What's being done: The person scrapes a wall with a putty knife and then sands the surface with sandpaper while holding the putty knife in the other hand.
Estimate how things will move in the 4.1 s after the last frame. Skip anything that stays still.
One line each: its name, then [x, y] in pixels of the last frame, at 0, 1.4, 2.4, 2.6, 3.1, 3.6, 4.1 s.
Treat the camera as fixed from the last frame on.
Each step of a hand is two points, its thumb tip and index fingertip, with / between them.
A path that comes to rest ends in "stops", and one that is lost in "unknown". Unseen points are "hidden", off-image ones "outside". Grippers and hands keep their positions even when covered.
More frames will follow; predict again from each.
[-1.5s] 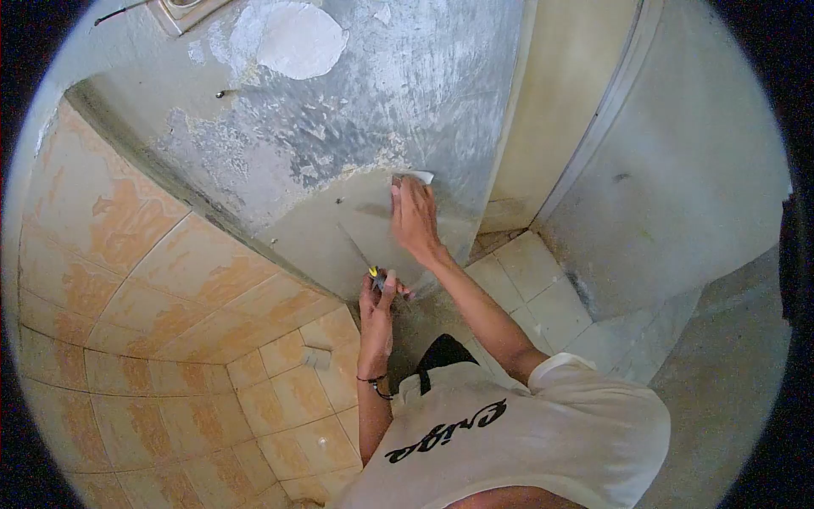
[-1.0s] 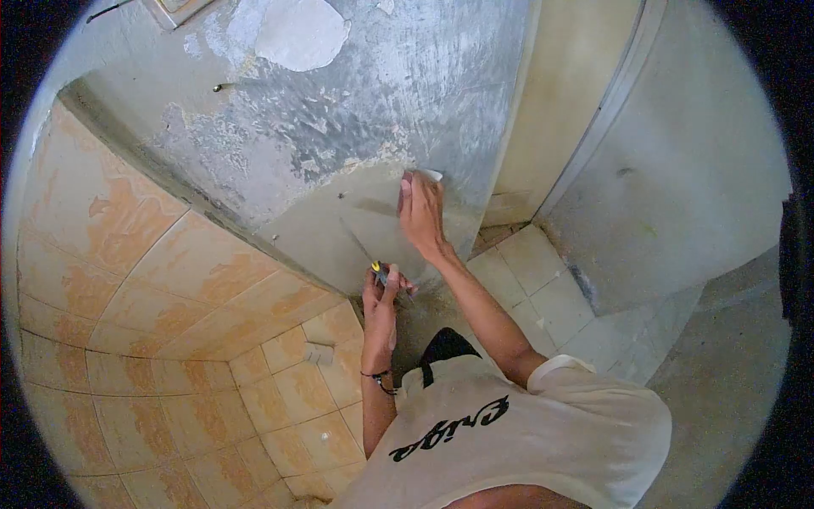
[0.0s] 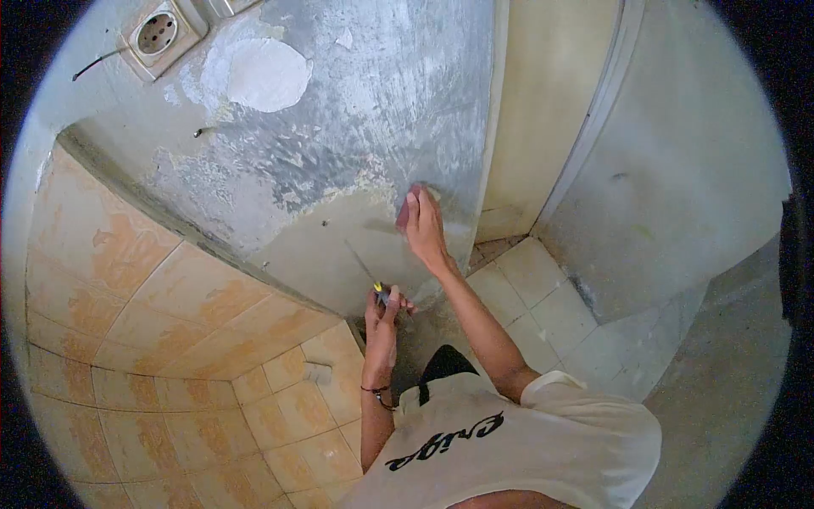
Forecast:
dark red sandpaper: [410, 206] [416, 180] [253, 201] [244, 207] [217, 177] [187, 177] [196, 188]
putty knife with grey and yellow handle: [378, 288] [384, 291] [348, 313] [347, 313] [334, 317] [338, 315] [331, 317]
left hand: [393, 289]/[395, 289] [400, 295]/[398, 294] [362, 314]/[363, 315] [362, 313]/[363, 316] [350, 316]/[350, 317] [356, 315]/[357, 315] [347, 316]/[349, 316]
right hand: [412, 192]/[411, 190] [421, 164]/[418, 168] [241, 224]/[251, 220] [231, 232]/[239, 228] [200, 198]/[211, 195] [176, 201]/[185, 195] [181, 209]/[192, 207]

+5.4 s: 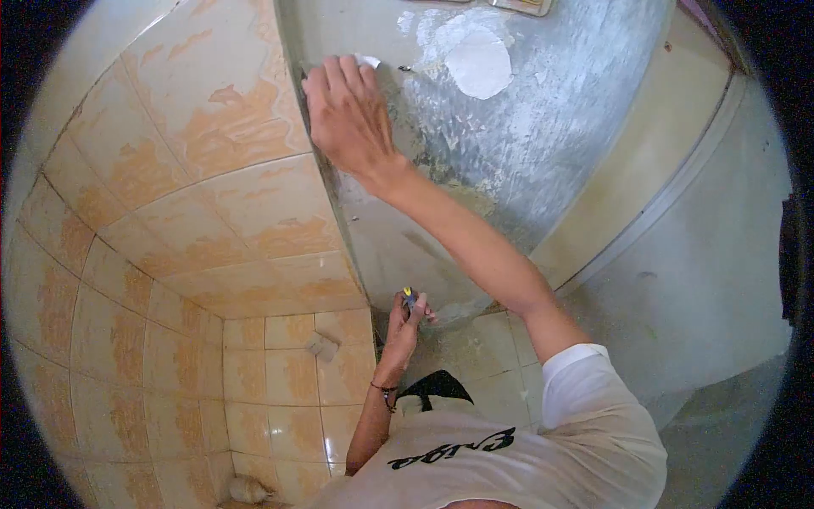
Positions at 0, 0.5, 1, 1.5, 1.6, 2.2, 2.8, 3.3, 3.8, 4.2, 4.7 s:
dark red sandpaper: [341, 69] [357, 119] [376, 137] [466, 160] [495, 170] [538, 212] [583, 176] [564, 211] [561, 212] [546, 223] [519, 222]
putty knife with grey and yellow handle: [407, 293] [412, 295] [418, 297] [412, 295] [415, 293] [458, 275] [521, 251] [539, 252] [548, 262] [529, 271] [485, 280]
left hand: [424, 297]/[422, 297] [426, 302]/[426, 302] [433, 304]/[430, 303] [427, 301]/[427, 302] [432, 298]/[431, 299] [475, 283]/[473, 287] [536, 257]/[530, 261] [553, 258]/[547, 260] [561, 267]/[553, 269] [541, 277]/[536, 282] [500, 288]/[493, 292]
right hand: [312, 103]/[319, 96] [339, 152]/[341, 143] [359, 165]/[359, 157] [452, 165]/[455, 165] [493, 162]/[491, 161] [543, 204]/[538, 201] [587, 169]/[579, 170] [568, 204]/[562, 205] [566, 205]/[560, 205] [556, 215]/[551, 215] [528, 216]/[520, 217]

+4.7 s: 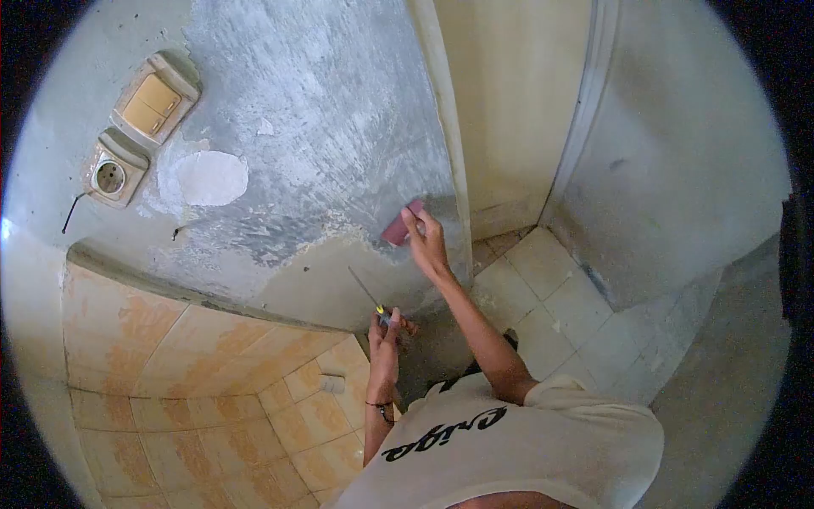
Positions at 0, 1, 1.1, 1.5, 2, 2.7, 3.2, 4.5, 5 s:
dark red sandpaper: [402, 223] [433, 234] [433, 232] [435, 221] [439, 222] [436, 202] [441, 221] [446, 235] [447, 239]
putty knife with grey and yellow handle: [379, 309] [415, 297] [419, 295] [421, 294] [398, 302] [402, 297] [410, 303] [422, 300] [425, 299]
left hand: [395, 312]/[396, 313] [430, 297]/[430, 300] [434, 293]/[433, 298] [435, 294]/[435, 298] [411, 302]/[413, 304] [417, 297]/[417, 301] [426, 303]/[426, 307] [438, 301]/[436, 306] [439, 297]/[438, 300]
right hand: [405, 214]/[405, 213] [437, 225]/[438, 235] [435, 225]/[436, 229] [441, 212]/[440, 221] [445, 210]/[443, 212] [443, 190]/[437, 190] [444, 210]/[442, 213] [449, 224]/[451, 222] [455, 229]/[453, 228]

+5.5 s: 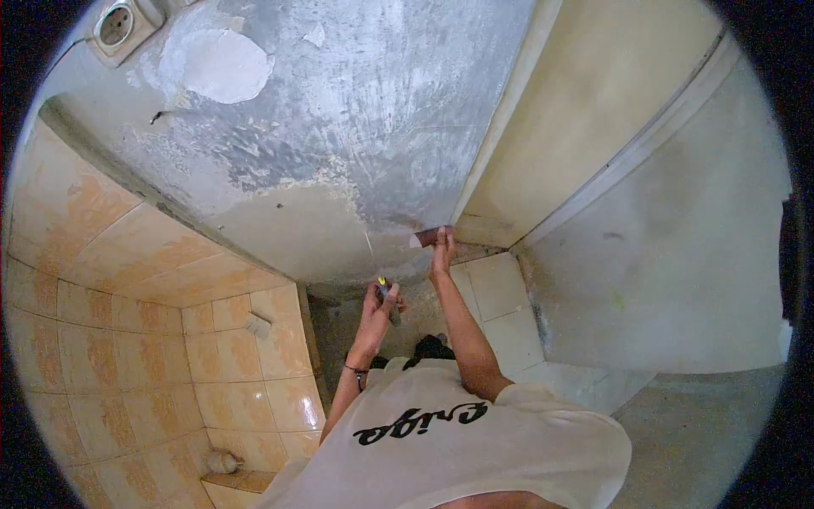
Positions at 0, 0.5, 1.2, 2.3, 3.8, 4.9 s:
dark red sandpaper: [431, 237] [431, 220] [411, 198] [450, 173] [456, 142] [312, 131]
putty knife with grey and yellow handle: [382, 281] [366, 283] [335, 284] [382, 280] [367, 286] [326, 296]
left hand: [396, 286]/[393, 289] [380, 289]/[378, 290] [348, 291]/[347, 294] [397, 288]/[394, 289] [380, 297]/[379, 297] [338, 303]/[339, 299]
right hand: [440, 227]/[439, 222] [446, 206]/[452, 205] [396, 193]/[400, 191] [447, 166]/[453, 165] [450, 136]/[455, 136] [307, 126]/[315, 119]

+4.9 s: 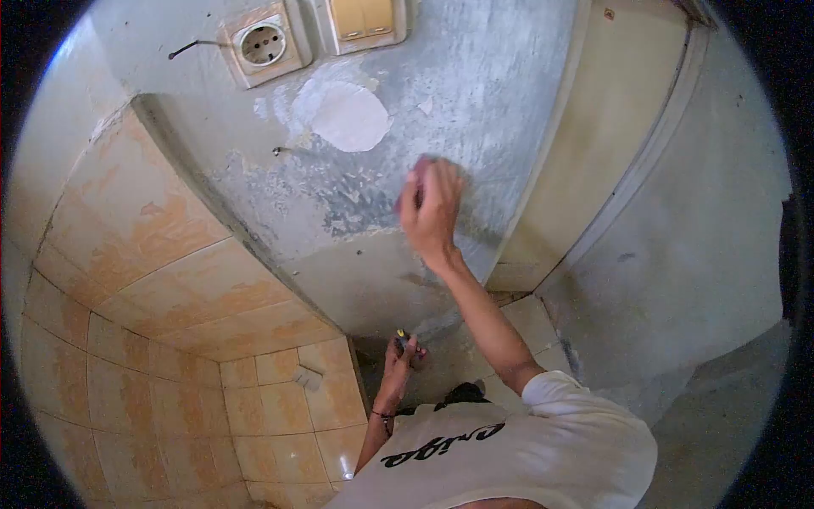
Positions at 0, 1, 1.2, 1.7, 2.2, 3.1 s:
dark red sandpaper: [415, 182] [317, 216] [307, 229] [305, 279] [286, 257] [266, 363]
putty knife with grey and yellow handle: [401, 333] [336, 339] [311, 328] [286, 303] [286, 290] [308, 346]
left hand: [414, 338]/[412, 336] [351, 340]/[354, 344] [320, 329]/[333, 334] [303, 308]/[303, 294] [301, 286]/[292, 271] [266, 377]/[247, 364]
right hand: [412, 177]/[416, 172] [308, 218]/[315, 213] [299, 231]/[310, 230] [314, 286]/[313, 287] [318, 328]/[330, 274] [300, 367]/[305, 364]

